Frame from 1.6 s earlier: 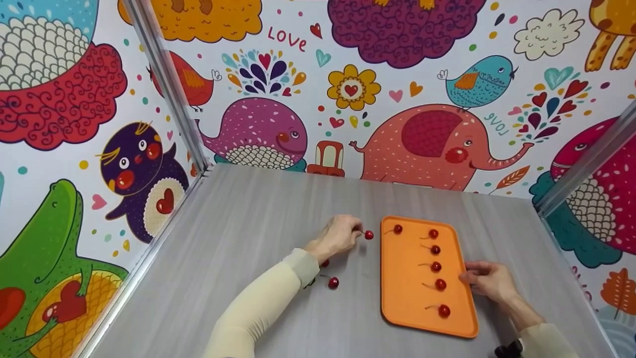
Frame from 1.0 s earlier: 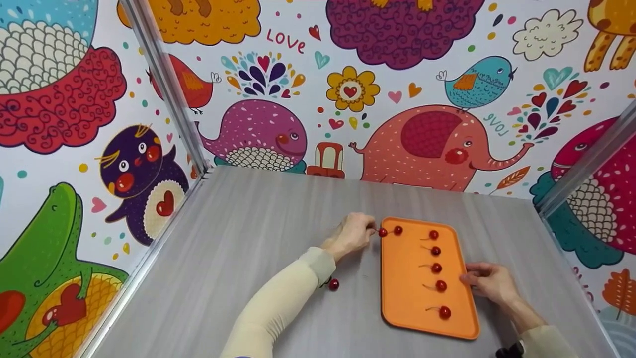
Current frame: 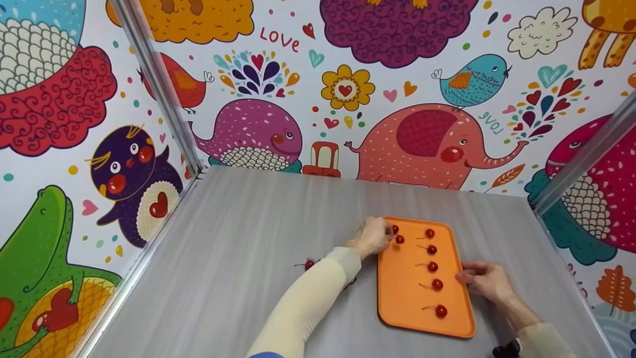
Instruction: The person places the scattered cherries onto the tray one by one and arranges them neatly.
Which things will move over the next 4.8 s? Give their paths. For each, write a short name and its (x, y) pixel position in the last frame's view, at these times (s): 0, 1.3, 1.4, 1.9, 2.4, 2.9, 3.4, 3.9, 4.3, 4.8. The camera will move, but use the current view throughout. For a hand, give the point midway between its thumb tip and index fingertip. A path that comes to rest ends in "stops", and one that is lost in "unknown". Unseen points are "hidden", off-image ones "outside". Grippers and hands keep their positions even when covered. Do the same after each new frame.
left hand: (391, 243) (389, 247) (388, 247) (388, 248) (393, 243) (384, 238) (369, 242) (344, 244) (326, 247) (311, 255)

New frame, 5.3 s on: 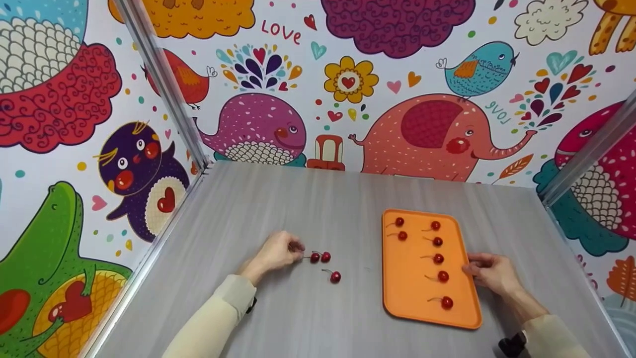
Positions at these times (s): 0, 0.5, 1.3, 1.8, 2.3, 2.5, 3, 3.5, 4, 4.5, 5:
red cherry with stem: (315, 257) (315, 257) (314, 249) (312, 249) (320, 239) (329, 238) (355, 239) (378, 242) (396, 247) (405, 257) (407, 255)
left hand: (303, 258) (299, 265) (302, 260) (303, 258) (310, 250) (319, 249) (344, 248) (368, 250) (387, 253) (398, 259) (397, 258)

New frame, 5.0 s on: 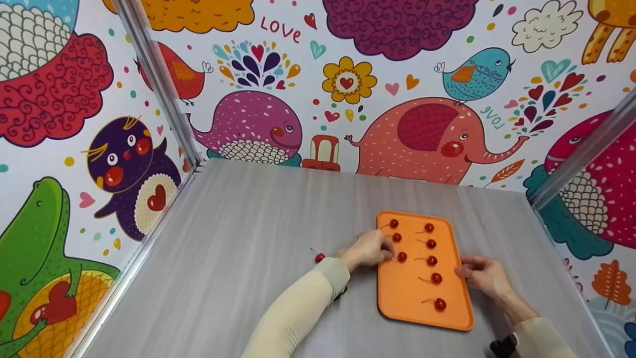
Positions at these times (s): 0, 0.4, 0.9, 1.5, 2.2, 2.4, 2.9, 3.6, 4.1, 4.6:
left hand: (392, 260) (388, 257) (387, 257) (389, 255) (386, 253) (383, 249) (366, 248) (319, 247) (315, 255) (317, 257)

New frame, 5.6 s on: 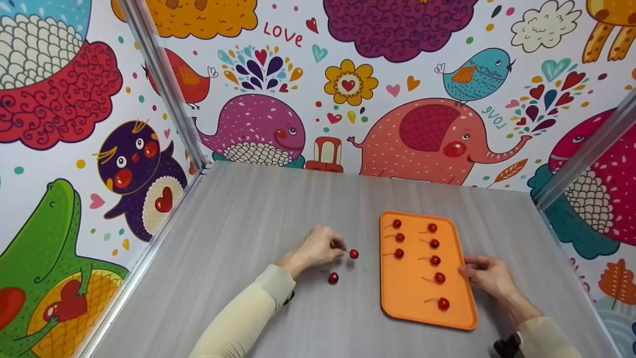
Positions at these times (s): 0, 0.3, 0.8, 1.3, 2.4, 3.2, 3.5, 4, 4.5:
red cherry with stem: (354, 254) (364, 257) (381, 259) (393, 267) (403, 275) stops
left hand: (345, 257) (354, 259) (370, 263) (384, 270) (393, 279) (393, 276) (385, 269) (368, 261) (350, 258)

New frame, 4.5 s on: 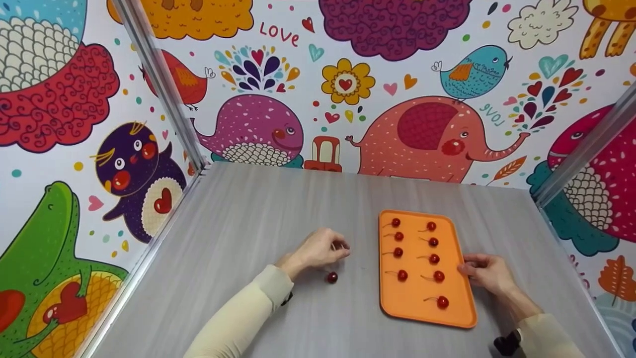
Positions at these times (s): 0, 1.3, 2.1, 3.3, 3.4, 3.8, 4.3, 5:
red cherry with stem: (332, 277) (333, 276) (337, 273) (365, 277) (369, 277) (384, 282) (399, 288) (404, 296)
left hand: (349, 257) (325, 275) (329, 274) (356, 277) (360, 277) (374, 282) (387, 289) (391, 299)

